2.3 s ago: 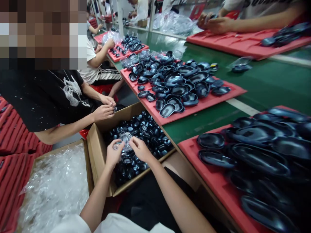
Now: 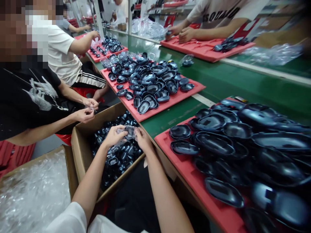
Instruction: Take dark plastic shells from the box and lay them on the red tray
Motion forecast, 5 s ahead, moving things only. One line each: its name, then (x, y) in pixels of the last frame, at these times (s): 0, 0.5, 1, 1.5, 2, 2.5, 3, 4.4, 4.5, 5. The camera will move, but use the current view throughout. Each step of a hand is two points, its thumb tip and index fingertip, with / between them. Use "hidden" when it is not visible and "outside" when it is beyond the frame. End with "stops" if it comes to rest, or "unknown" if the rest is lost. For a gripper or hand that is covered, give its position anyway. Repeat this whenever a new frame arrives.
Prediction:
bunch of clear plastic bags: (124, 135) (118, 138) (126, 145) (124, 134) (122, 134) (112, 145) (120, 142) (118, 140) (121, 138) (115, 137)
small dark plastic shell: (130, 132) (141, 132) hidden hidden hidden hidden hidden hidden hidden hidden
small dark plastic shell: hidden hidden hidden (131, 129) (129, 129) (141, 131) hidden hidden hidden hidden
small dark plastic shell: hidden hidden hidden hidden hidden hidden (128, 137) (121, 138) (126, 136) (135, 136)
left hand: (130, 133)/(128, 132) (126, 135)/(124, 134) (132, 143)/(131, 142) (130, 130)/(128, 130) (130, 131)/(125, 131) (118, 137)/(116, 138) (124, 143)/(123, 143) (122, 139)/(120, 137) (122, 136)/(121, 135) (120, 133)/(118, 133)
right hand: (134, 127)/(134, 134) (137, 128)/(136, 131) (138, 128)/(135, 131) (131, 130)/(135, 136) (130, 130)/(131, 130) (137, 129)/(137, 128) (126, 138)/(126, 136) (125, 134)/(127, 138) (126, 131)/(129, 135) (135, 132)/(135, 129)

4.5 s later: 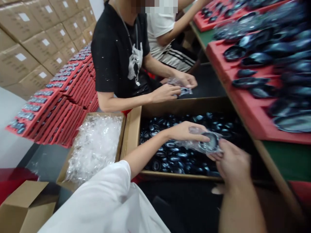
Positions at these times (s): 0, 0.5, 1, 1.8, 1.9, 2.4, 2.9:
bunch of clear plastic bags: (198, 140) (183, 134) (167, 137) (194, 139) (192, 140) (180, 131) hidden
small dark plastic shell: (209, 142) (217, 150) hidden hidden hidden hidden hidden
small dark plastic shell: hidden hidden hidden (208, 143) (205, 143) (215, 147) hidden
left hand: (210, 140)/(203, 137) (194, 133)/(190, 131) (171, 137)/(168, 135) (205, 141)/(197, 137) (204, 140)/(193, 137) (182, 132)/(180, 130) unknown
right hand: (215, 137)/(212, 143) (222, 146)/(221, 141) (217, 146)/(212, 144) (219, 139)/(213, 144) (218, 139)/(216, 145) (214, 143)/(214, 142) (207, 145)/(206, 146)

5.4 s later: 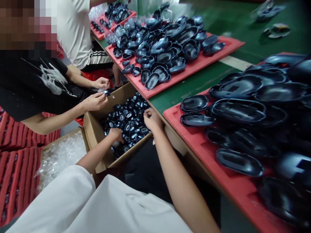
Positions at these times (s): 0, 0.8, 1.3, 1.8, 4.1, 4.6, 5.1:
bunch of clear plastic bags: hidden (127, 124) (131, 122) (123, 122) (77, 213) hidden hidden
small dark plastic shell: hidden (133, 117) (136, 118) (149, 112) hidden hidden hidden
left hand: (123, 141)/(121, 136) (130, 117)/(127, 121) (134, 117)/(130, 123) (124, 118)/(125, 115) (84, 203)/(86, 199) (75, 192)/(70, 204) (147, 126)/(146, 122)
right hand: (145, 114)/(144, 114) (135, 119)/(139, 125) (136, 110)/(142, 118) (147, 111)/(146, 108) (137, 124)/(137, 124) (144, 114)/(148, 115) (155, 110)/(155, 112)

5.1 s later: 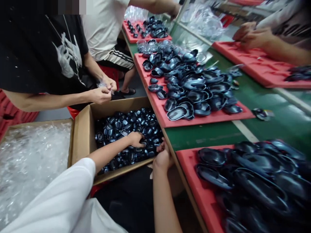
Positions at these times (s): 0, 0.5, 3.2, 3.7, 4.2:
handful of dark plastic shells: hidden hidden (128, 153) (127, 152) (122, 149)
left hand: (143, 147)/(142, 141) (127, 157)/(131, 149) unknown
right hand: (165, 140)/(162, 141) (151, 134)/(148, 134) unknown

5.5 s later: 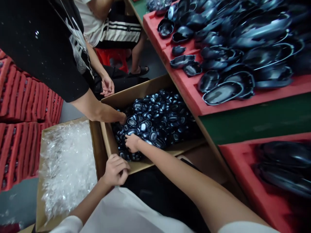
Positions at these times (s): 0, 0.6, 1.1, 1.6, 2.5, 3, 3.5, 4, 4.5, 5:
handful of dark plastic shells: hidden hidden hidden hidden hidden hidden hidden (133, 153) (132, 130) hidden
right hand: (129, 151)/(129, 150) (137, 144)/(137, 143) (151, 146)/(147, 143) (144, 154)/(139, 153) (146, 143)/(144, 140) (137, 148)/(136, 144) unknown

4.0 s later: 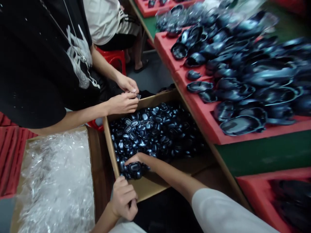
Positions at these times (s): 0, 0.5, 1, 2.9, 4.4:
handful of dark plastic shells: (133, 169) (135, 143) hidden hidden hidden
right hand: (122, 166)/(127, 169) (131, 137)/(126, 145) (144, 154)/(144, 150) (132, 164)/(134, 160) (129, 165)/(133, 164)

